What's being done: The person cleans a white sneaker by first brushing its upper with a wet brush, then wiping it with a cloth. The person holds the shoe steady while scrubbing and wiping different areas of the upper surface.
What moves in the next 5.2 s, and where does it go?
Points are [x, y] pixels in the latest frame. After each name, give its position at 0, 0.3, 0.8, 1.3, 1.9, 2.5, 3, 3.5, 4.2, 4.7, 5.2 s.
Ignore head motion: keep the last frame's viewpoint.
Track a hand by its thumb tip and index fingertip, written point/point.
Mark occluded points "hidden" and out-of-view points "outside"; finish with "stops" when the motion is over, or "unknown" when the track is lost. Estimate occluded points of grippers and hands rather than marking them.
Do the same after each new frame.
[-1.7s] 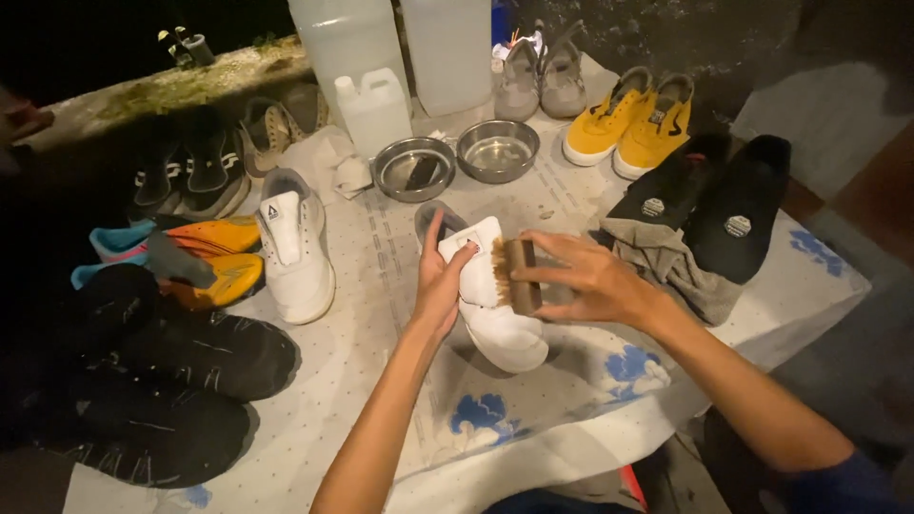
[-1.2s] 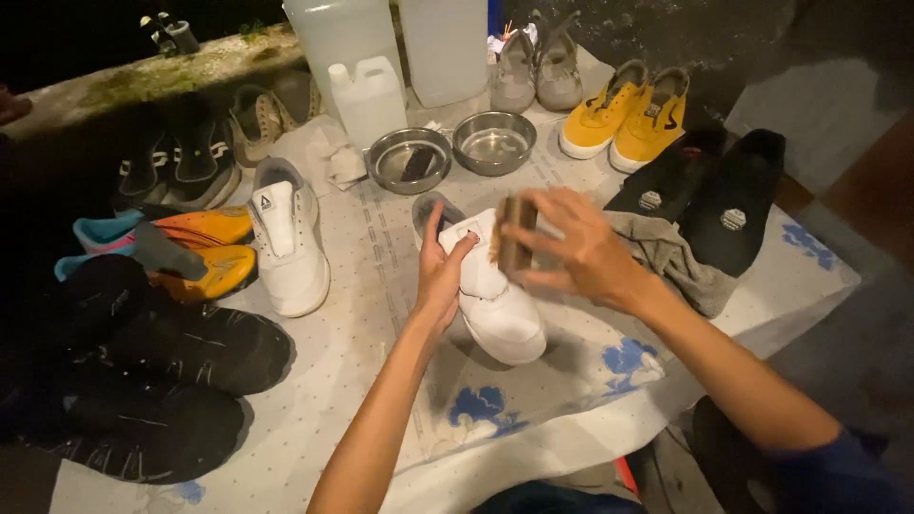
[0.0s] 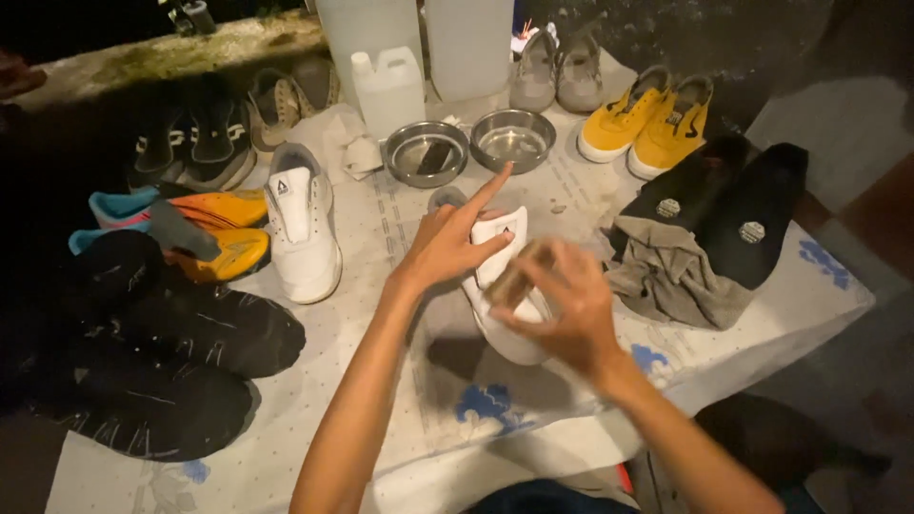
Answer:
wooden scrub brush: [517, 278] [528, 281] [557, 270] [546, 252] [534, 242] [507, 263] [549, 275] [554, 289] [561, 264] [526, 253] [545, 213]
left hand: [514, 239]/[512, 167] [520, 234]/[510, 154] [535, 244]/[562, 180] [511, 243]/[526, 166] [496, 235]/[501, 173] [538, 210]/[546, 169] [532, 249]/[560, 191] [562, 246]/[589, 187] [562, 234]/[576, 169] [489, 244]/[475, 177] [495, 265]/[461, 189]
right hand: [496, 299]/[517, 252] [498, 305]/[528, 264] [525, 289]/[564, 256] [534, 285]/[553, 245] [537, 269]/[546, 204] [516, 288]/[497, 268] [547, 310]/[547, 269] [546, 318]/[553, 275] [535, 286]/[576, 251] [516, 287]/[527, 231] [523, 226]/[567, 185]

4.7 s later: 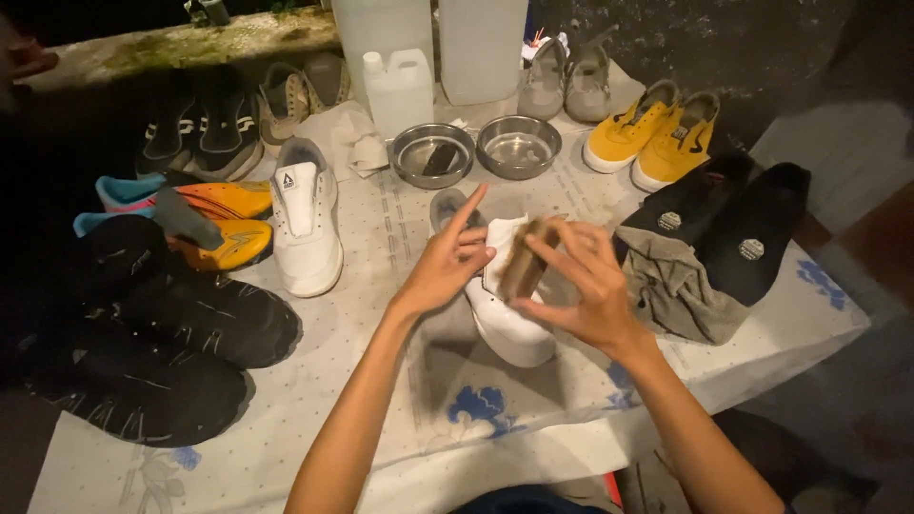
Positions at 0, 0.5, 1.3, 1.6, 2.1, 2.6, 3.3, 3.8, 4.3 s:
wooden scrub brush: [526, 260] [547, 222] [538, 211] [537, 217] [509, 227] [546, 201] [546, 213] [529, 246] [536, 245]
left hand: [490, 250]/[480, 183] [494, 270]/[466, 194] [486, 250]/[454, 196] [495, 253]/[462, 210] [488, 257]/[466, 218] [494, 256]/[460, 213] [491, 254]/[459, 213] [502, 259]/[453, 206] [491, 251]/[459, 209]
right hand: [514, 293]/[528, 239] [524, 233]/[570, 196] [514, 218]/[553, 183] [514, 223]/[555, 191] [487, 245]/[518, 200] [528, 201]/[549, 171] [565, 189]/[547, 183] [529, 248]/[537, 224] [522, 271]/[543, 228]

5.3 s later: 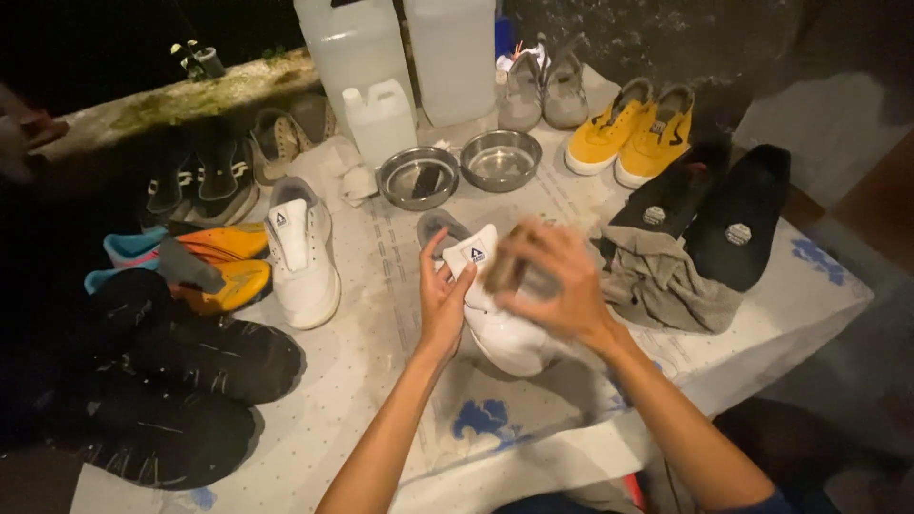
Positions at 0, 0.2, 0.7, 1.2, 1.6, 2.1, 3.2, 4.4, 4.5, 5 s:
white sneaker: [488, 297] [490, 298] [489, 297] [486, 298] [486, 299] [489, 304] [484, 297] [481, 313] stops
wooden scrub brush: [510, 261] [523, 242] [508, 249] [505, 279] [494, 256] [453, 251] [477, 260] [419, 287] [414, 289] [421, 280]
left hand: [471, 265]/[439, 230] [468, 265]/[438, 231] [470, 265]/[438, 231] [473, 265]/[444, 228] [471, 266]/[439, 227] [411, 268]/[436, 226] [409, 270]/[428, 227] [376, 254]/[434, 215] [375, 255]/[432, 217] [377, 249]/[437, 210]
right hand: [487, 302]/[504, 247] [514, 265]/[532, 227] [502, 279]/[516, 233] [512, 320]/[513, 269] [499, 292]/[501, 245] [455, 281]/[474, 225] [487, 282]/[498, 235] [466, 305]/[434, 272] [460, 316]/[433, 279] [461, 299]/[447, 259]

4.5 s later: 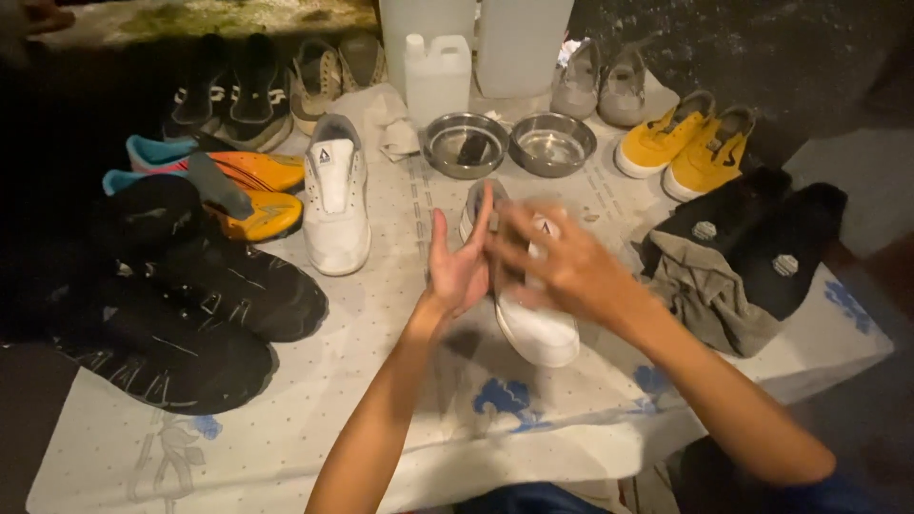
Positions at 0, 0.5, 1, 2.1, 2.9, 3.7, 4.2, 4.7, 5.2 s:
white sneaker: [520, 293] [522, 285] [527, 274] [531, 279] [530, 278] [526, 285] [520, 287] stops
wooden scrub brush: [511, 248] [523, 240] [635, 195] [645, 247] [667, 277] stops
grey cloth: [707, 294] [707, 294] [707, 294] [707, 294] [708, 275] [528, 258] [512, 218] [559, 264] [524, 247]
left hand: [428, 210]/[488, 184] [438, 205]/[499, 177] [452, 214]/[504, 189] [506, 275]/[509, 199] [489, 260]/[508, 202] [435, 211]/[516, 200] [428, 219]/[522, 221] [427, 217]/[509, 198] [432, 229]/[512, 207]
right hand: [506, 290]/[489, 247] [511, 273]/[508, 229] [648, 197]/[653, 174] [579, 265]/[602, 262] [723, 288]/[728, 282] [520, 278]/[534, 271] [509, 214]/[529, 226] [574, 278]/[576, 259] [515, 268]/[563, 203]

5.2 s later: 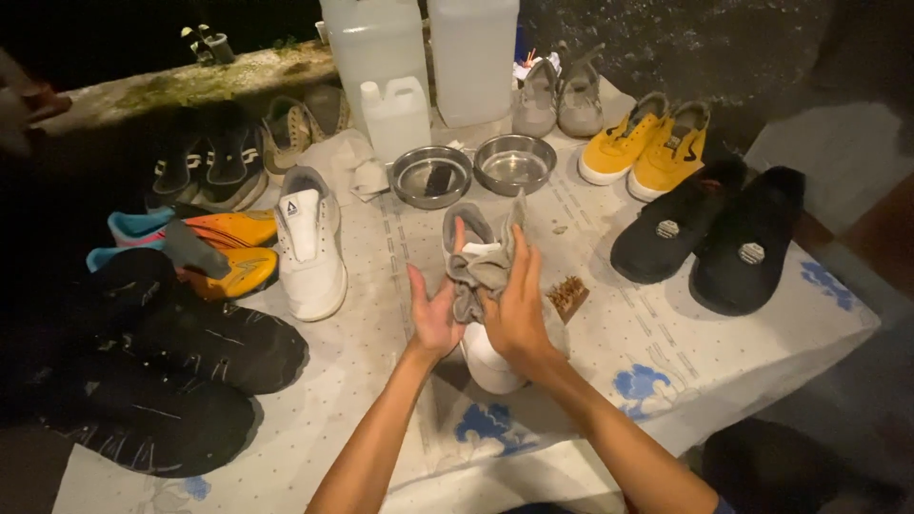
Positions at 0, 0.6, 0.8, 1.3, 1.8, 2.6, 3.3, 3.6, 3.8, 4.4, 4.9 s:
grey cloth: [483, 271] [520, 204] [555, 228] [475, 274] [564, 223] [513, 326] [531, 330] [522, 313] [546, 337] [526, 285] [493, 274]
left hand: [394, 265]/[473, 232] [409, 261]/[442, 215] [370, 264]/[412, 214] [416, 270]/[427, 214] [446, 294]/[411, 222] [466, 256]/[426, 220] [466, 252]/[417, 219] [477, 252]/[423, 212] [474, 250]/[425, 209] [467, 254]/[415, 220] [476, 277]/[421, 218]
right hand: [482, 291]/[515, 223] [529, 198]/[538, 199] [602, 184]/[581, 173] [459, 268]/[474, 244] [567, 201]/[562, 187] [526, 315]/[495, 306] [551, 343]/[507, 322] [520, 320]/[498, 289] [551, 344]/[518, 317] [536, 285]/[527, 246] [515, 260]/[489, 243]

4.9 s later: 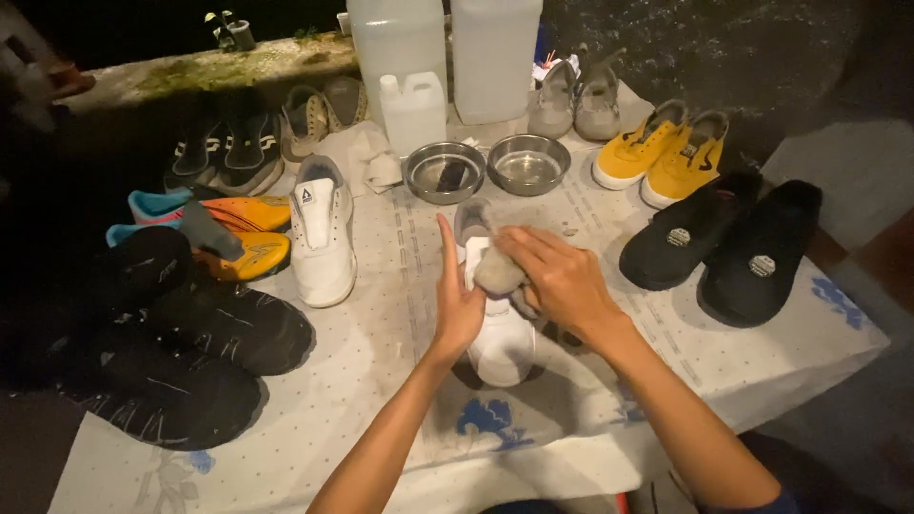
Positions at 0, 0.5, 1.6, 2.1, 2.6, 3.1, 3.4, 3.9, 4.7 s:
grey cloth: [503, 274] [506, 281] [491, 344] [502, 324] [516, 336] [526, 335] [511, 314] [532, 306] [715, 228]
left hand: [484, 277]/[434, 215] [470, 242]/[437, 193] [505, 232]/[485, 203] [530, 214]/[539, 210] [510, 212]/[532, 214] [515, 237]/[517, 212] [509, 236]/[509, 207] [509, 215]/[522, 221] [464, 224]/[482, 207]
right hand: [524, 262]/[500, 244] [528, 280]/[499, 240] [505, 355]/[476, 328] [513, 335]/[495, 300] [501, 336]/[495, 306] [535, 331]/[507, 306] [528, 321]/[508, 280] [532, 306]/[525, 264] [755, 219]/[759, 183]

